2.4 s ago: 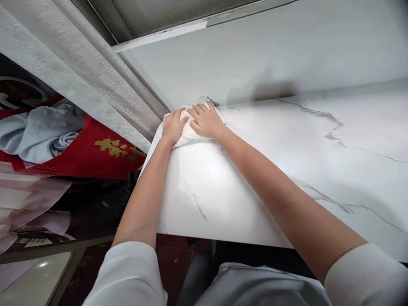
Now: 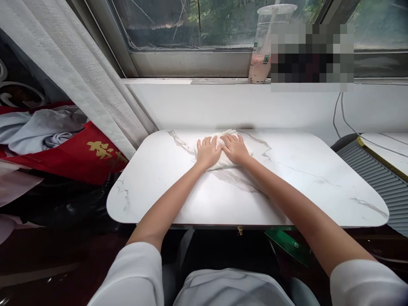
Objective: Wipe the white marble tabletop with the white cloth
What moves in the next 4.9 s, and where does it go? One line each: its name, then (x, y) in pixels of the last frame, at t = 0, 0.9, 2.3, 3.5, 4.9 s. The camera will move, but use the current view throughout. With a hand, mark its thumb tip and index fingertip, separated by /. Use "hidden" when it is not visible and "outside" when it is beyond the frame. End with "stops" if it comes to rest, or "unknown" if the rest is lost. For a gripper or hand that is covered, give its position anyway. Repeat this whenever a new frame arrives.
white cloth: (222, 150) (258, 204) (260, 139) (305, 199) (314, 149)
left hand: (219, 144)/(216, 137) (258, 195)/(255, 177) (260, 132)/(260, 127) (309, 192)/(302, 175) (317, 143)/(314, 136)
right hand: (224, 145)/(220, 139) (260, 196)/(258, 178) (264, 131)/(261, 128) (312, 193)/(302, 176) (323, 145)/(319, 138)

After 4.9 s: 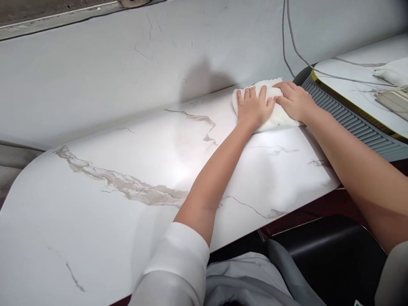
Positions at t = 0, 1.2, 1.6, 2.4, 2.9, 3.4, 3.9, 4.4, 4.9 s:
white cloth: (268, 106) (256, 180) (232, 122) (222, 110) (224, 162) (207, 219) (172, 164) (164, 131) (162, 124)
left hand: (268, 98)/(264, 88) (258, 173)/(252, 150) (232, 114)/(230, 104) (221, 99)/(219, 92) (220, 156)/(217, 138) (199, 215)/(198, 186) (160, 157)/(166, 142) (154, 123)/(159, 115) (150, 119)/(156, 109)
right hand: (277, 98)/(271, 88) (262, 168)/(259, 148) (235, 114)/(234, 104) (224, 99)/(226, 92) (225, 156)/(224, 136) (205, 211)/(204, 181) (170, 155)/(170, 141) (160, 120)/(163, 114) (156, 113)/(163, 108)

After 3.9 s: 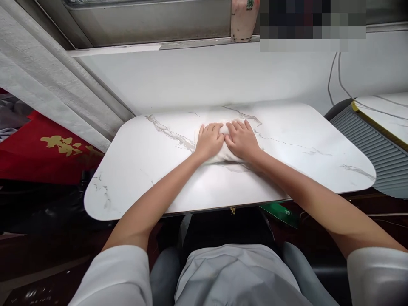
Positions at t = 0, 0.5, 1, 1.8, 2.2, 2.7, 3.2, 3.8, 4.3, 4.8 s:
white cloth: (223, 143) (219, 121) (218, 116) (204, 179) (183, 180) (168, 138) (169, 122) (163, 129) (132, 180) (126, 181)
left hand: (220, 134)/(224, 126) (216, 113)/(219, 108) (213, 110)/(217, 104) (196, 171)/(199, 158) (174, 174)/(179, 160) (161, 133)/(166, 125) (162, 116)/(166, 111) (155, 124)/(159, 118) (124, 172)/(129, 160) (116, 173)/(120, 164)
right hand: (227, 135)/(226, 126) (221, 112)/(221, 109) (219, 107)/(221, 105) (201, 175)/(201, 156) (178, 178)/(177, 159) (167, 132)/(168, 127) (167, 115)/(168, 113) (159, 125)/(160, 118) (125, 176)/(128, 158) (117, 179)/(118, 164)

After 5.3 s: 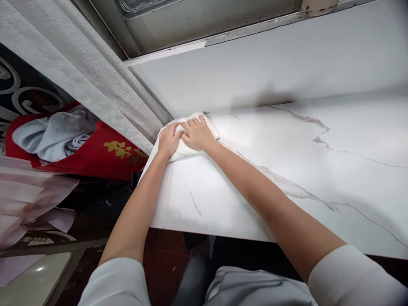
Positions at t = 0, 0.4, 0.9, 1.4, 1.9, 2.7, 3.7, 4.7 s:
white cloth: (186, 136) (195, 125) (199, 133) (215, 178) (232, 201) (236, 124) (255, 161) (303, 158)
left hand: (180, 131)/(183, 125) (189, 119)/(191, 112) (193, 127)/(195, 120) (208, 172)/(209, 158) (226, 193)/(225, 174) (232, 116)/(234, 109) (252, 152)/(251, 141) (302, 149)/(303, 136)
right hand: (183, 133)/(182, 126) (193, 118)/(191, 113) (198, 128)/(195, 121) (213, 176)/(209, 159) (233, 200)/(225, 176) (236, 115)/(233, 110) (263, 156)/(254, 143) (310, 152)/(301, 137)

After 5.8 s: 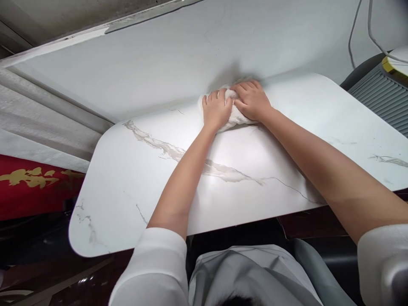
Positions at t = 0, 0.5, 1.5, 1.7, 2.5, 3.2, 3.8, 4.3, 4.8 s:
white cloth: (231, 107) (257, 154) (276, 133) (270, 111) (269, 93) (312, 157) (344, 154) (323, 103) (304, 85)
left hand: (226, 100)/(228, 92) (252, 146)/(248, 131) (276, 124)/(276, 112) (271, 101)/(269, 92) (270, 81)/(269, 74) (313, 147)/(307, 130) (344, 141)/(341, 128) (325, 93)/(322, 85) (303, 75)/(306, 69)
right hand: (232, 95)/(229, 91) (260, 149)/(250, 133) (281, 126)/(273, 113) (275, 102)/(270, 95) (275, 85)/(268, 79) (324, 154)/(309, 134) (354, 145)/(337, 123) (331, 93)/(320, 83) (304, 73)/(300, 67)

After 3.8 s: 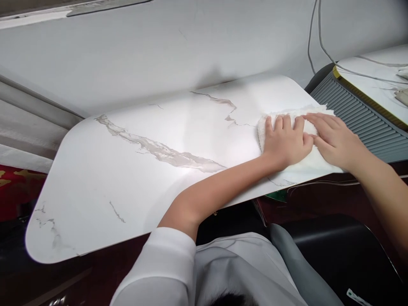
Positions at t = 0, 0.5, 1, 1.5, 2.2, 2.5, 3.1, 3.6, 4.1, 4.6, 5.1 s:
white cloth: (303, 144) (288, 102) (274, 86) (268, 98) (260, 162) (252, 160) (225, 106) (217, 99) (215, 104) (219, 158) (211, 182)
left hand: (302, 133)/(300, 122) (289, 93)/(287, 86) (272, 77)/(275, 72) (269, 91)/(267, 84) (261, 158)/(256, 139) (252, 152)/(249, 134) (222, 100)/(225, 92) (213, 90)/(216, 83) (212, 96)/(214, 88) (214, 150)/(213, 135) (207, 174)/(205, 155)
right hand: (310, 136)/(298, 118) (294, 93)/(285, 84) (273, 75)/(271, 70) (275, 93)/(269, 83) (265, 159)/(260, 139) (257, 151)/(251, 134) (229, 102)/(226, 92) (220, 88)/(217, 81) (218, 96)/(215, 87) (219, 153)/(216, 134) (212, 176)/(207, 154)

